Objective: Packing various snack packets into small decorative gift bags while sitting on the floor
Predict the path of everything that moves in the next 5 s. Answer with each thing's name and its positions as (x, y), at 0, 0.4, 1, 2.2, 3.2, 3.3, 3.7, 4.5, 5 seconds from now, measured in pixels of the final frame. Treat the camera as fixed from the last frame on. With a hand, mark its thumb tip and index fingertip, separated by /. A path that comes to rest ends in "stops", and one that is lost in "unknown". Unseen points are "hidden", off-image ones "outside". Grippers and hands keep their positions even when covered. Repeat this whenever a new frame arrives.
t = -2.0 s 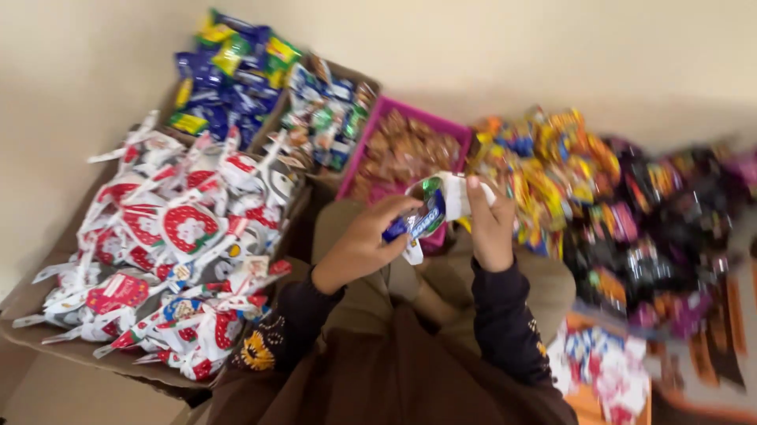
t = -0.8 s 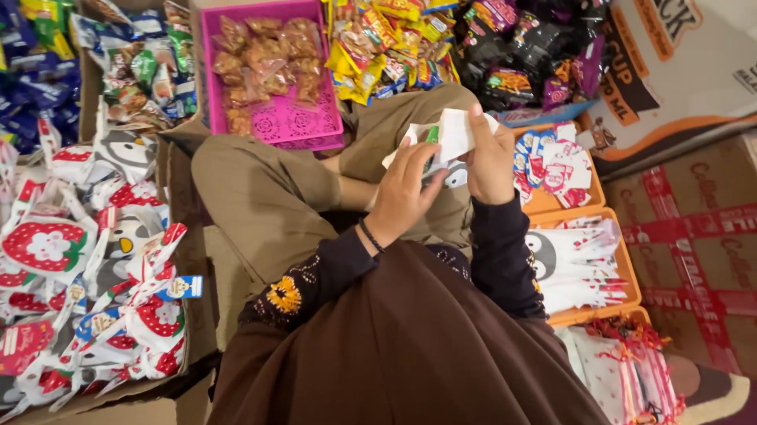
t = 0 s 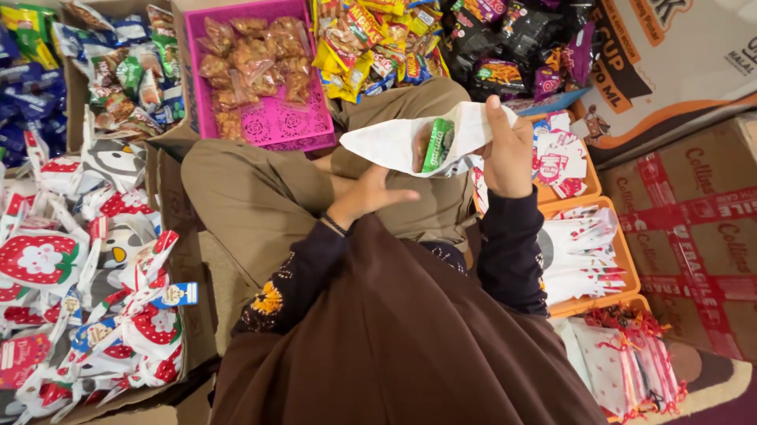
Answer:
white penguin gift bag: (432, 144) (435, 160) (440, 168) (447, 189) (451, 205) (448, 203) (439, 203) (415, 183) (385, 171)
green snack packet: (434, 145) (437, 161) (451, 166) (473, 160) (474, 192) (474, 195) (465, 193) (436, 164) (396, 146)
blue and white gift tag: hidden hidden hidden hidden hidden hidden hidden (506, 174) (453, 112)
left hand: (419, 203)/(406, 142) (437, 163)/(423, 117) (459, 200)/(449, 135) (455, 152)/(428, 181) (446, 180)/(442, 181) (444, 180)/(442, 176) (439, 177)/(435, 168) (401, 154)/(396, 144) (365, 142)/(363, 134)
right hand: (500, 101)/(479, 116) (526, 111)/(505, 96) (454, 118)/(460, 136) (526, 148)/(500, 156) (533, 190)/(516, 171) (554, 188)/(532, 164) (461, 204)/(479, 199) (516, 167)/(513, 176) (444, 128)/(455, 113)

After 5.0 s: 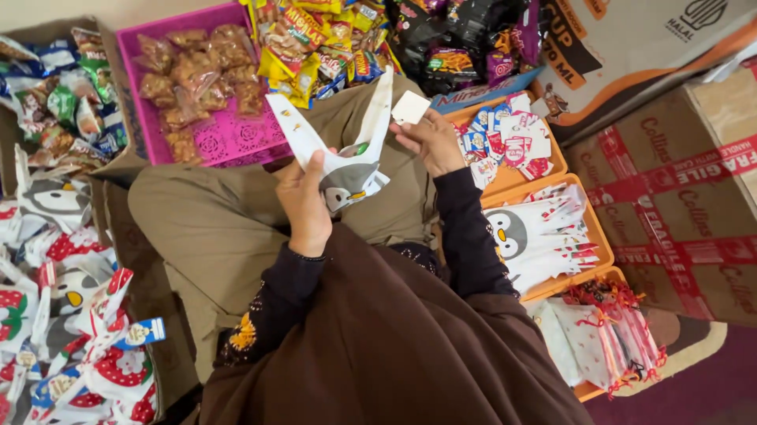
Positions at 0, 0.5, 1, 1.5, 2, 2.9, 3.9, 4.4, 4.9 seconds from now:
white penguin gift bag: (348, 177) (360, 176) (366, 178) (369, 178) (374, 180) (415, 197) (400, 170) (385, 164) (362, 171)
green snack packet: (355, 150) (369, 150) (378, 159) (379, 161) (395, 158) (423, 194) hidden hidden hidden
blue and white gift tag: (410, 109) (445, 108) (443, 107) (437, 108) (441, 111) (437, 147) (415, 131) (436, 117) (424, 133)
left hand: (322, 151)/(320, 143) (339, 150)/(342, 147) (350, 163)/(349, 154) (358, 160)/(354, 154) (361, 149)/(362, 144) (400, 170)/(405, 190) (388, 137)/(403, 112) (358, 134)/(369, 134) (296, 145)/(313, 144)
right hand: (404, 126)/(412, 109) (444, 111)/(454, 90) (459, 107)/(472, 74) (449, 115)/(441, 89) (453, 127)/(457, 101) (452, 149)/(441, 145) (418, 164)/(417, 154) (474, 162)/(458, 144) (489, 185)/(473, 172)

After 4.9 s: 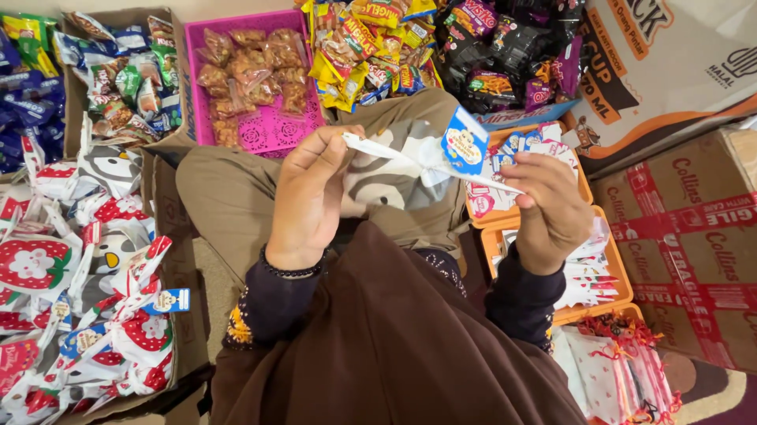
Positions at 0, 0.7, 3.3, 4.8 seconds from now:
white penguin gift bag: (400, 171) (362, 165) hidden hidden
blue and white gift tag: (465, 142) (384, 182) hidden hidden
white penguin gift bag: (582, 272) (582, 272) hidden (496, 304)
left hand: (342, 139)/(357, 140) (388, 210)/(323, 128) (139, 192)/(101, 173) (188, 210)/(155, 216)
right hand: (523, 199)/(506, 186) (396, 200)/(419, 156) (413, 167)/(429, 150) (518, 305)/(533, 304)

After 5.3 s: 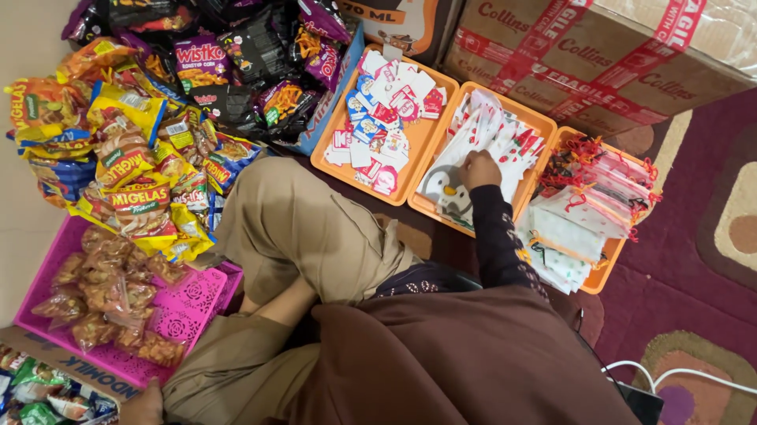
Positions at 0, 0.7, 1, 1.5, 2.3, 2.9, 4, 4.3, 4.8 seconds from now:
white penguin gift bag: (455, 187) (275, 132) (184, 176) (129, 226) (64, 317) (35, 354) (31, 286) (39, 266) (66, 241)
clear packet of brown snacks: hidden hidden hidden (115, 232) (115, 232) (123, 217) (142, 265) (81, 262) (89, 266)
left hand: (153, 372)/(136, 388) (127, 333)/(118, 339) (118, 279)/(119, 249) (157, 237)/(128, 237) (114, 342)/(49, 345) (92, 361)/(24, 372) (84, 305)/(1, 307) (97, 290)/(5, 278) (122, 274)/(19, 259)
right hand: (467, 167)/(468, 169) (291, 161)/(279, 152) (189, 207)/(163, 192) (139, 240)/(120, 221) (168, 238)/(152, 228) (150, 239)/(116, 229) (162, 266)/(137, 250) (105, 269)/(67, 249) (108, 271)/(75, 260)

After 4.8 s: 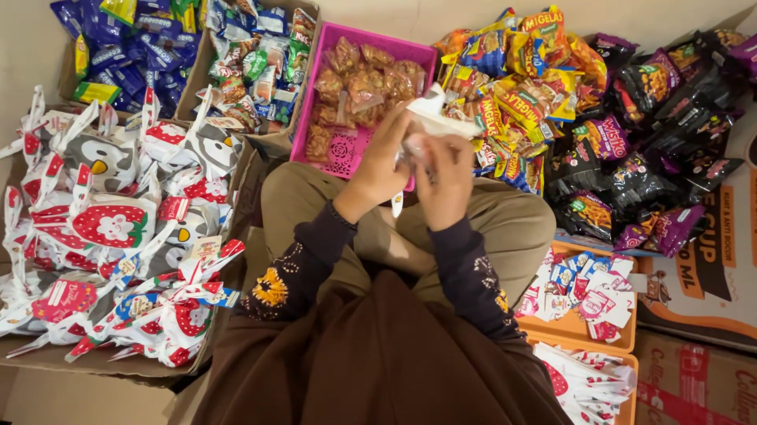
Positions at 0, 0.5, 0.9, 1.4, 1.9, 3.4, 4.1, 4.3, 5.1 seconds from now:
white penguin gift bag: (433, 122) (439, 126) (436, 127) (424, 137) (392, 128) (382, 126) (365, 123) (355, 132) (332, 132)
clear packet of brown snacks: (418, 144) (413, 148) (407, 149) (401, 149) (378, 130) hidden hidden hidden hidden
blue and white snack packet: hidden hidden hidden hidden hidden (339, 115) (342, 146) (332, 146) (307, 158)
left hand: (401, 159)/(420, 102) (399, 166)/(424, 107) (400, 161)/(417, 107) (386, 153)/(397, 115) (293, 112)/(289, 102) (328, 132)/(326, 103) (346, 153)/(325, 110) (344, 147)/(326, 122) (308, 140)/(276, 128)
right hand: (412, 156)/(425, 137) (418, 166)/(413, 137) (422, 161)/(416, 135) (433, 131)/(426, 144) (422, 108)/(414, 117) (376, 116)/(376, 114) (356, 119)/(363, 102) (333, 142)/(342, 121) (337, 155)/(326, 160)

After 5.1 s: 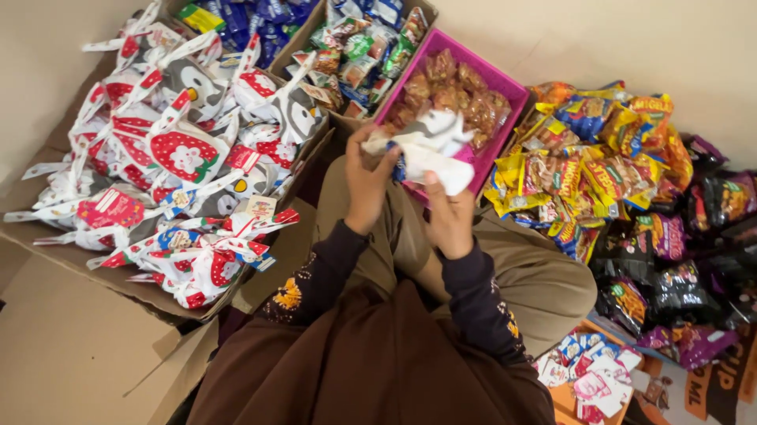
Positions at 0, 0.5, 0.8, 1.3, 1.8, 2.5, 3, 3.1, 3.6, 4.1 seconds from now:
white penguin gift bag: (432, 151) (428, 163) (425, 170) (410, 159) (425, 136) (439, 125) (450, 125) (456, 132) (501, 186) (529, 263)
clear packet of brown snacks: hidden hidden hidden hidden (391, 140) (403, 133) (417, 128) (418, 134) hidden hidden
blue and white snack packet: (397, 165) (405, 170) (396, 180) (381, 170) (412, 139) (422, 129) (439, 127) (440, 133) (481, 181) hidden
dark blue candy packet: hidden hidden hidden hidden hidden hidden (333, 22) (364, 46) (470, 192) (501, 267)
left hand: (401, 148)/(375, 124) (354, 170)/(383, 159) (372, 185)/(377, 167) (374, 182)/(384, 172) (317, 37)/(315, 31) (324, 34)/(306, 51) (335, 31)/(328, 7) (362, 65)/(355, 27) (443, 188)/(472, 179) (489, 261)/(506, 264)
right hand: (433, 177)/(418, 176) (462, 161)/(446, 158) (437, 168)/(426, 169) (416, 156)/(402, 158) (459, 128)/(448, 128) (472, 115)/(457, 126) (491, 118)/(483, 115) (496, 124)/(488, 122) (528, 188)/(516, 184) (540, 259)/(522, 275)

